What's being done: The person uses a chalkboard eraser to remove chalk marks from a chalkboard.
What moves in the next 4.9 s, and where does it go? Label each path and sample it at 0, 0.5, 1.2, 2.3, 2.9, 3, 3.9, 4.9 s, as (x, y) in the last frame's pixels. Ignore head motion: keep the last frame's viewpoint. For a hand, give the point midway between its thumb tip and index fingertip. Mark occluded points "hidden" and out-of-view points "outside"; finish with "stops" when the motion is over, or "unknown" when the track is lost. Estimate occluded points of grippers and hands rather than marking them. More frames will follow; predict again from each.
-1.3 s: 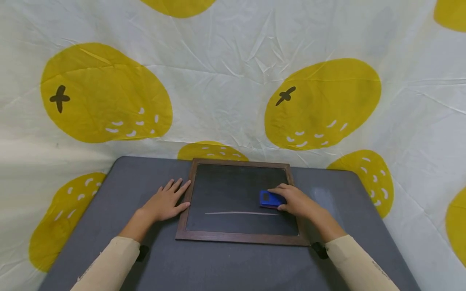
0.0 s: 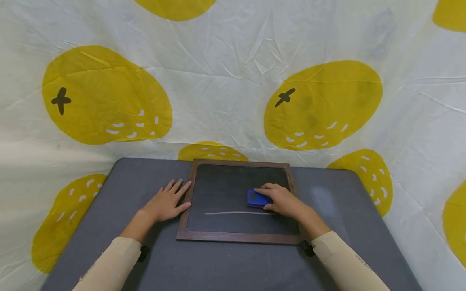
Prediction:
blue chalkboard eraser: (258, 198) (234, 197) (207, 199) (203, 203) (217, 205) (222, 204) (263, 202) (274, 210)
right hand: (263, 199) (239, 199) (211, 199) (208, 204) (223, 205) (228, 204) (270, 203) (281, 211)

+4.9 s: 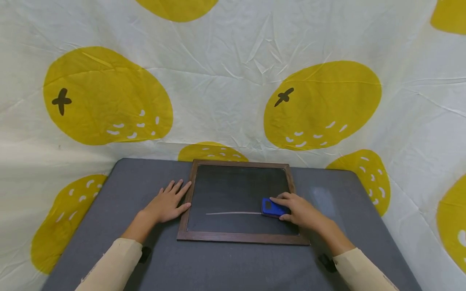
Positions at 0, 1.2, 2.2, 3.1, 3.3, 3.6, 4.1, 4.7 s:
blue chalkboard eraser: (273, 208) (259, 215) (209, 212) (199, 214) (199, 218) (203, 219) (231, 219) (264, 220)
right hand: (280, 209) (265, 217) (213, 213) (204, 215) (204, 219) (210, 220) (236, 219) (271, 221)

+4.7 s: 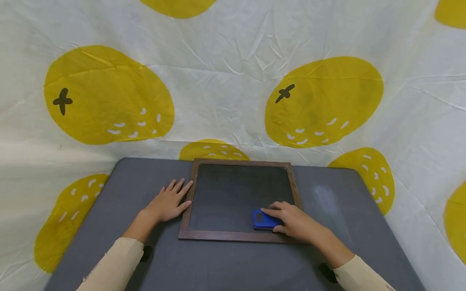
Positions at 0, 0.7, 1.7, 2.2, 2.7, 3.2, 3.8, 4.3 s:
blue chalkboard eraser: (265, 220) (278, 216) (236, 214) (203, 211) (201, 210) (220, 206) (256, 201) (274, 200)
right hand: (272, 221) (286, 217) (241, 215) (208, 213) (207, 212) (226, 206) (262, 201) (281, 201)

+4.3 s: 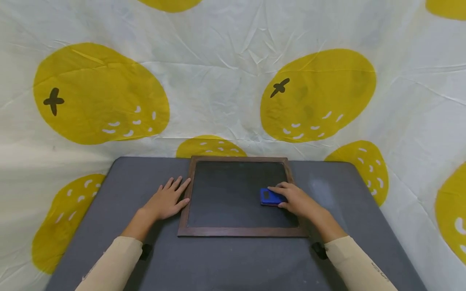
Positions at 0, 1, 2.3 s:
blue chalkboard eraser: (271, 196) (275, 187) (324, 182)
right hand: (278, 198) (282, 190) (330, 183)

